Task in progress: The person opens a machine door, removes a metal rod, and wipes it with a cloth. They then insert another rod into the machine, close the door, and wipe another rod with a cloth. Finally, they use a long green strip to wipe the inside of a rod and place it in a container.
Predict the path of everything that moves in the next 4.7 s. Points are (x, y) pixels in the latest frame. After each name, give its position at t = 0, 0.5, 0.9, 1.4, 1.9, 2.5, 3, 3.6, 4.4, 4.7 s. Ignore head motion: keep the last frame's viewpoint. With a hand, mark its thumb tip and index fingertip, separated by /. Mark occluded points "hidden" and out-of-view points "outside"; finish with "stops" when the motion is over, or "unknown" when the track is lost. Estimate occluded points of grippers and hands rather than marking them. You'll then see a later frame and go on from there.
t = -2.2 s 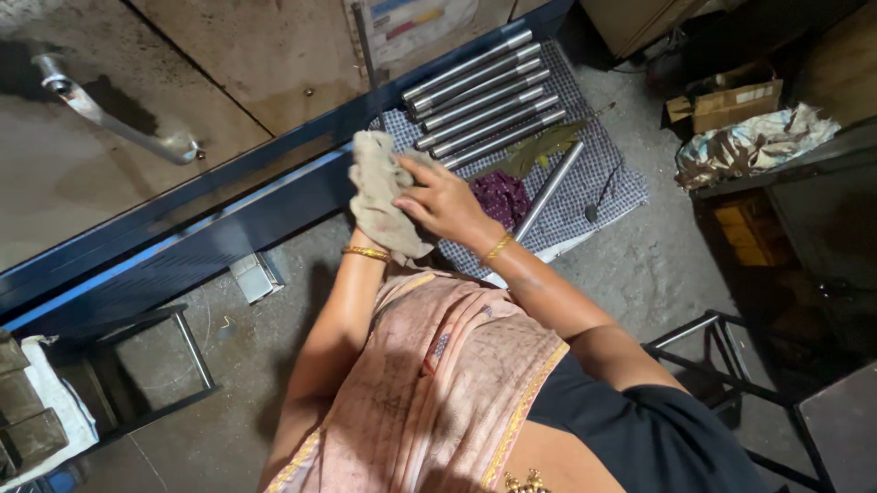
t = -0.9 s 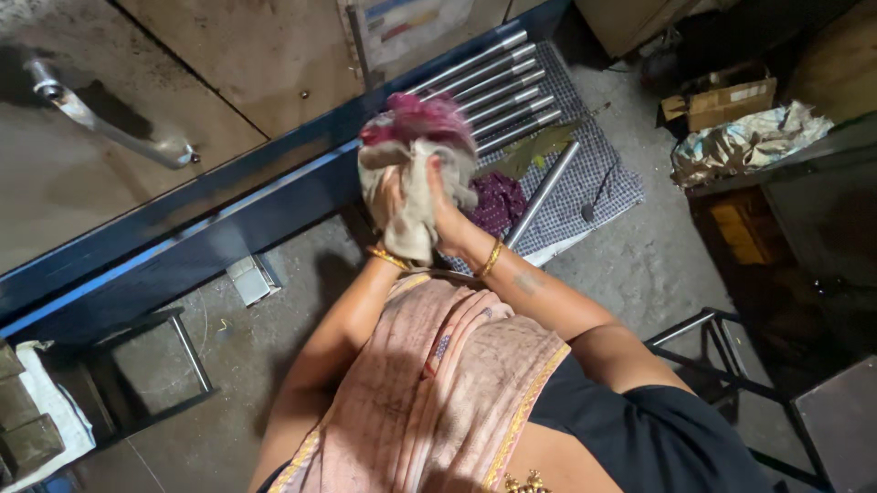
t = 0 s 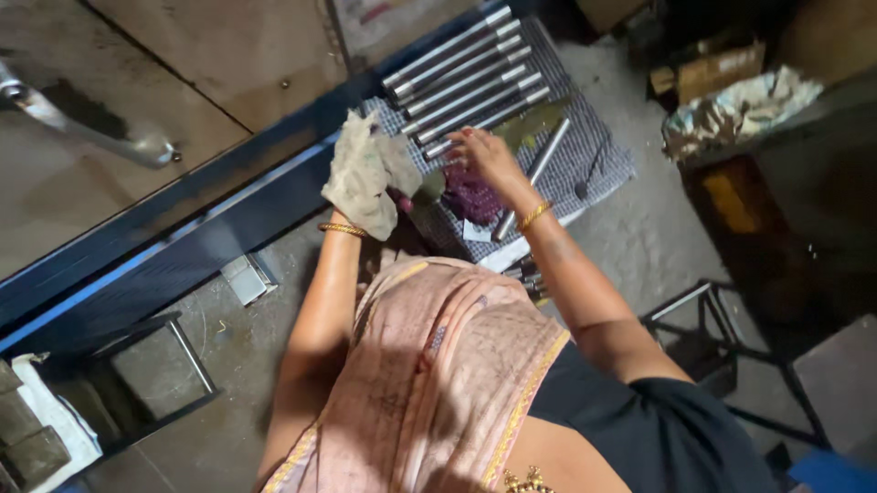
beige rag with pink patterned patch: (369, 171) (380, 181) (376, 187) (351, 184) (413, 166) (312, 190) (248, 183) (217, 170) (301, 163) (364, 183)
shiny hollow steel rod: (534, 174) (536, 175) (543, 175) (526, 160) (299, 163) (240, 210) (276, 230) (284, 221) (282, 185) (272, 173)
left hand: (395, 154)/(378, 157) (401, 180)/(383, 171) (393, 182)/(375, 167) (366, 177)/(340, 150) (394, 177)/(370, 153) (303, 172)/(278, 144) (214, 159)/(183, 132) (160, 145)/(149, 138) (314, 138)/(294, 122) (359, 169)/(340, 155)
right hand: (467, 134)/(450, 147) (490, 216)/(526, 200) (504, 209)/(509, 211) (494, 225)/(504, 222) (405, 227)/(400, 193) (402, 258)/(400, 237) (425, 286)/(424, 267) (440, 281)/(435, 259) (417, 268)/(416, 245) (425, 276)/(406, 250)

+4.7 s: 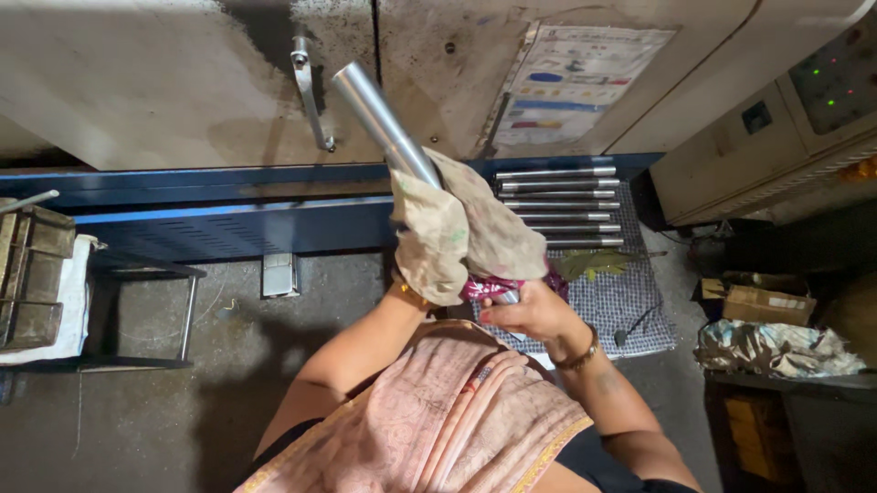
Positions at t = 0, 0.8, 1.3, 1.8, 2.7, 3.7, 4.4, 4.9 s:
beige rag with pink patterned patch: (460, 230) (465, 238) (493, 250) (461, 229) (479, 309) (514, 178) (645, 278) (605, 308)
shiny hollow steel rod: (425, 182) (441, 197) (471, 215) (470, 244) (408, 220) (491, 237) (457, 249) (468, 243)
left hand: (464, 218)/(455, 202) (487, 241)/(485, 222) (403, 213)/(402, 190) (419, 177)/(419, 192) (345, 169)/(365, 164) (497, 262)/(487, 251) (470, 270)/(458, 267) (483, 259)/(469, 258)
right hand: (483, 317)/(478, 290) (527, 247)/(501, 206) (491, 284)/(495, 258) (456, 251)/(463, 227) (484, 319)/(463, 264) (525, 239)/(513, 232) (701, 262)/(683, 254) (579, 252)/(593, 259)

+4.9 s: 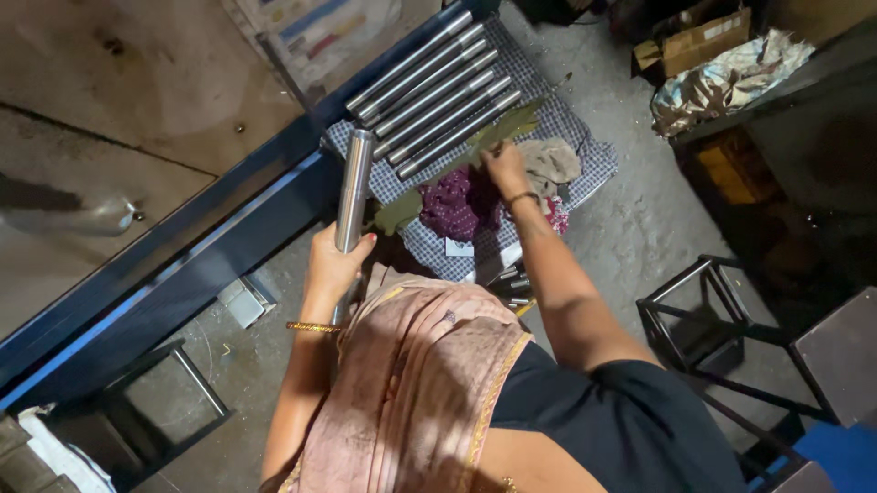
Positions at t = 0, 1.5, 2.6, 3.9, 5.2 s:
shiny hollow steel rod: (348, 230) (285, 164) (16, 388) outside outside
long olive green cloth strip: (463, 157) (379, 190) (302, 280) outside outside
left hand: (374, 236)/(360, 243) (340, 149)/(339, 146) (76, 346)/(91, 344) outside outside
right hand: (478, 143)/(497, 140) (404, 206)/(395, 166) (412, 232)/(400, 225) (392, 358)/(369, 349) outside/(305, 482)

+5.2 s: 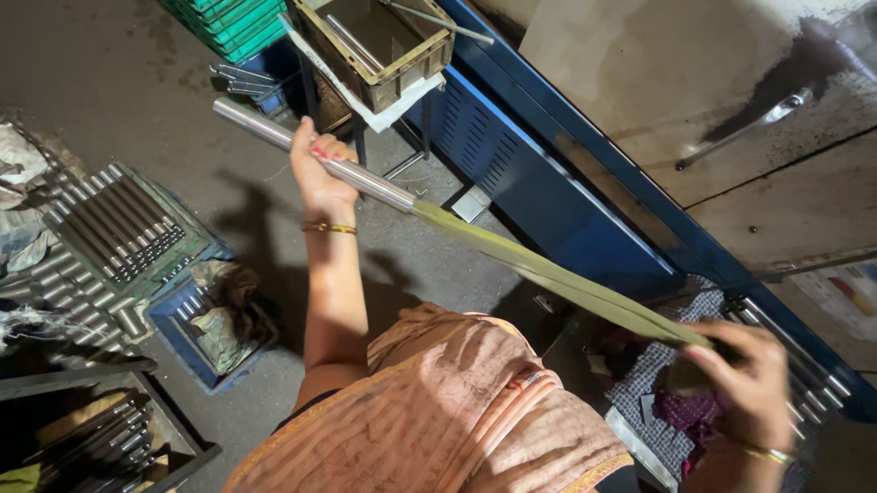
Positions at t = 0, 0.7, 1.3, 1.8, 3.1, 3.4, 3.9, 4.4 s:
shiny hollow steel rod: (318, 156) (446, 189) (597, 268) (625, 337) (648, 249) (656, 262) (667, 281) (593, 250)
long olive green cloth strip: (555, 278) (323, 58) (699, 237) (730, 355) (726, 423) (735, 412) stops
left hand: (302, 119)/(310, 145) (487, 180)/(475, 204) (570, 302)/(554, 290) (592, 339)/(593, 326) (641, 258)/(636, 246) (659, 275)/(650, 258) (634, 292)/(637, 277) (578, 253)/(584, 233)
right hand: (690, 344)/(680, 327) (573, 254)/(542, 220) (676, 245)/(651, 231) (712, 344)/(701, 337) (838, 469)/(822, 459) (793, 389)/(783, 396) (696, 295)/(708, 268) (609, 272)/(604, 255)

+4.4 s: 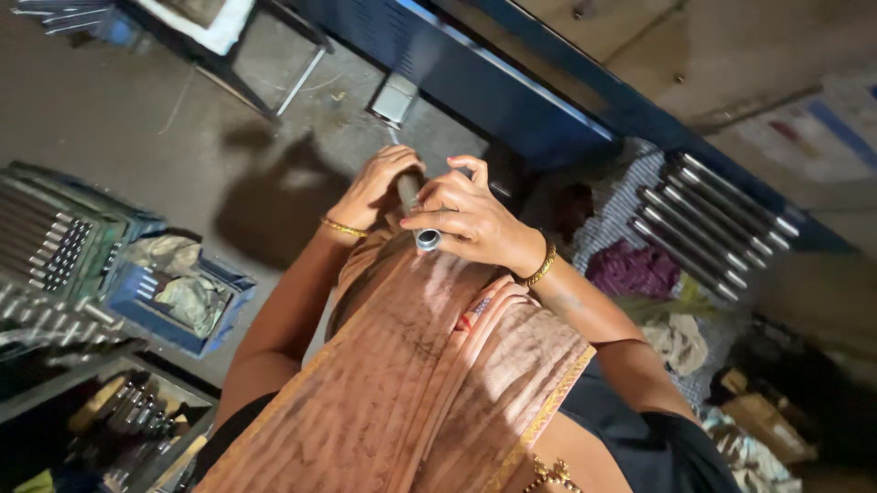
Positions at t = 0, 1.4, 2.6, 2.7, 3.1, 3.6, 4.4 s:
shiny hollow steel rod: (415, 205) (270, 230) (244, 212) (231, 197) (118, 196) (238, 207) (263, 215)
left hand: (416, 200)/(416, 175) (260, 253)/(252, 236) (194, 221)/(177, 208) (187, 214)/(165, 204) (39, 190)/(46, 200) (147, 176)/(156, 200) (198, 185)/(224, 190)
right hand: (423, 241)/(406, 226) (162, 292)/(140, 255) (225, 212)/(213, 175) (245, 165)/(243, 141) (229, 225)/(210, 178) (139, 282)/(105, 246) (157, 275)/(141, 252)

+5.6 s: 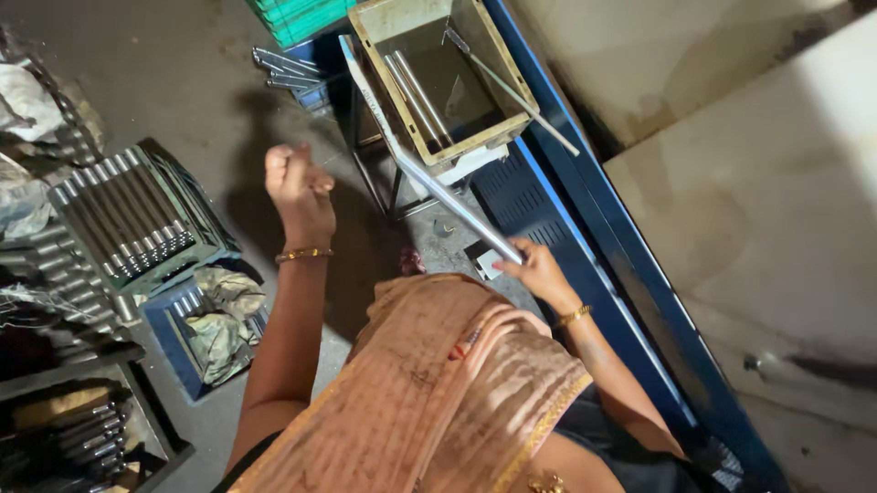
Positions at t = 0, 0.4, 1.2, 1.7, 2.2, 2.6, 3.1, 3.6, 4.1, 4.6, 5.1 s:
shiny hollow steel rod: (459, 210) (457, 96) (434, 65) (433, 66) (423, 96) (423, 96) (423, 96) (423, 96) (423, 96) hidden hidden
left hand: (304, 148)/(296, 155) (339, 105)/(326, 110) (328, 115)/(318, 120) (337, 111)/(327, 113) (359, 120)/(347, 122) (372, 160)/(360, 163) (374, 235)/(407, 220) (458, 326)/(465, 321) (592, 401)/(596, 400) outside outside
right hand: (494, 264)/(502, 250) (466, 113)/(477, 122) (448, 74)/(457, 60) (451, 60)/(451, 56) (474, 83)/(473, 73) (477, 93)/(480, 84) (540, 253)/(506, 231) (604, 403)/(612, 399) outside outside outside

